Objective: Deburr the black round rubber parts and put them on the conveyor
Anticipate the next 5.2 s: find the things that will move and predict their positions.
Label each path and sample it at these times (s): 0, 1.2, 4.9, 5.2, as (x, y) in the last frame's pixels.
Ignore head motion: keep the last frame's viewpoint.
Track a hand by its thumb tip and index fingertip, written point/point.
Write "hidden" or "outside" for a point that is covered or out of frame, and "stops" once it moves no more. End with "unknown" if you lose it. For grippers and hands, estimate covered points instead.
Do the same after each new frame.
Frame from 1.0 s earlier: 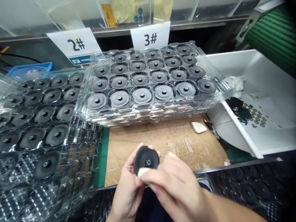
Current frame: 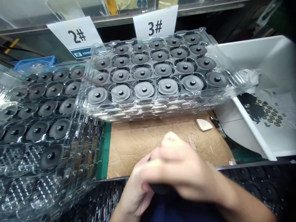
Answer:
black round rubber part: (159, 184) (154, 163) (160, 175) (153, 164)
white triangular sponge: hidden (169, 167) (139, 158) (169, 145)
left hand: (154, 175)/(158, 150) (151, 164)/(150, 146) (161, 183)/(159, 157) (147, 175)/(150, 150)
right hand: (156, 173)/(141, 180) (167, 166)/(158, 166) (151, 166)/(135, 169) (171, 146)/(165, 140)

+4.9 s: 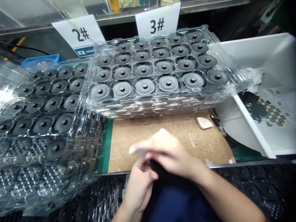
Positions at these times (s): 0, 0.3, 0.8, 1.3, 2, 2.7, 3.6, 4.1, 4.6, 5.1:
black round rubber part: (158, 168) (151, 158) (150, 151) (150, 162) (146, 152) (138, 151) (133, 157) (134, 152) (142, 152) (146, 146)
white triangular sponge: (138, 151) (168, 141) (144, 166) (161, 164) (173, 149) (164, 143) (162, 180) (151, 186) (153, 170) (167, 151)
left hand: (159, 175)/(157, 152) (145, 168)/(149, 146) (145, 163)/(146, 142) (143, 171)/(146, 143) (137, 156)/(142, 140) (131, 156)/(135, 140) (132, 160)/(126, 140) (135, 158)/(128, 139) (141, 154)/(134, 136) (142, 153)/(140, 134)
right hand: (149, 159)/(134, 161) (170, 142)/(165, 136) (156, 170)/(142, 163) (169, 168)/(155, 164) (175, 150)/(169, 144) (163, 141)/(157, 139) (166, 180)/(154, 180) (155, 189)/(144, 194) (156, 177)/(144, 182) (166, 153)/(158, 143)

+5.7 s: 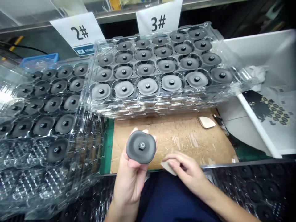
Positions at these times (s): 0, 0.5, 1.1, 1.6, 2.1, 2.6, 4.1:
black round rubber part: (141, 147) (141, 145) (148, 152) (154, 168) (155, 182) (143, 165) (166, 188)
white triangular sponge: (169, 167) (166, 171) (148, 166) (162, 157) (163, 145) (164, 137) (164, 136)
left hand: (139, 150)/(136, 132) (136, 150)/(137, 133) (147, 156)/(144, 140) (150, 171)/(148, 146) (142, 180)/(153, 158) (126, 162)/(145, 149) (177, 211)/(149, 148)
right hand: (170, 162)/(164, 164) (164, 168)/(159, 171) (153, 170)/(140, 165) (168, 164)/(155, 158) (151, 169)/(135, 174) (168, 136)/(165, 125) (179, 200)/(178, 189)

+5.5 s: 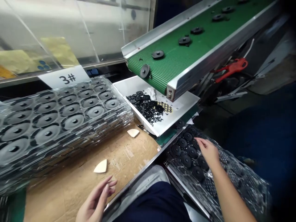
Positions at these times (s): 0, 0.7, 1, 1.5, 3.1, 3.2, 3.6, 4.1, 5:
white triangular sponge: (101, 166) (101, 166) (101, 166) (101, 166) outside outside (97, 182) (82, 191) outside
black round rubber part: (145, 71) (137, 78) (104, 165) (51, 214) (38, 215) (38, 215) (38, 217) (40, 211) outside
right hand: (198, 139)/(198, 137) (134, 83)/(130, 72) (103, 173)/(83, 157) outside/(66, 185) outside outside (97, 181)/(93, 179) (87, 188)/(84, 187) outside

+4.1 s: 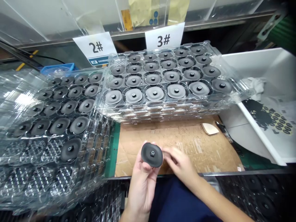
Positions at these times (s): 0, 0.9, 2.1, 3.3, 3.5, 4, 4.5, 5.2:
white triangular sponge: (163, 154) (157, 165) (174, 166) (156, 166) (184, 203) (183, 190) (183, 178) (176, 152)
black round rubber part: (152, 154) (157, 168) (161, 161) (156, 159) (154, 161) (155, 161) (160, 159) (162, 157)
left hand: (146, 160)/(144, 143) (158, 170)/(153, 149) (162, 167)/(153, 146) (156, 165)/(149, 147) (156, 171)/(147, 146) (155, 165)/(148, 146) (159, 163)/(154, 145) (159, 162)/(156, 143)
right hand: (165, 154)/(161, 150) (161, 169)/(149, 168) (179, 171)/(167, 170) (167, 172)/(155, 171) (179, 188)/(173, 196) (174, 172)/(161, 174) (183, 175)/(174, 174) (181, 153)/(171, 146)

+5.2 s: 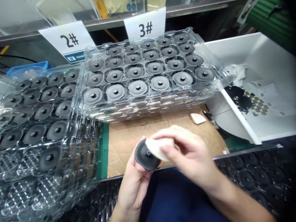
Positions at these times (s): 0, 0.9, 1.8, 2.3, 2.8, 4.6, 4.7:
white triangular sponge: (159, 148) (148, 156) (140, 173) (147, 155) (124, 186) hidden (150, 136)
black round rubber part: (148, 154) (152, 167) (146, 160) (148, 173) hidden (144, 181) (140, 186)
left hand: (143, 159)/(142, 140) (153, 173)/(155, 152) (139, 173)/(149, 147) (145, 174)/(149, 159) unknown
right hand: (162, 149)/(153, 142) (153, 156)/(142, 161) (157, 166)/(142, 162) (150, 162)/(138, 164) (139, 181)/(127, 181) (143, 166)/(130, 169) (150, 137)/(143, 133)

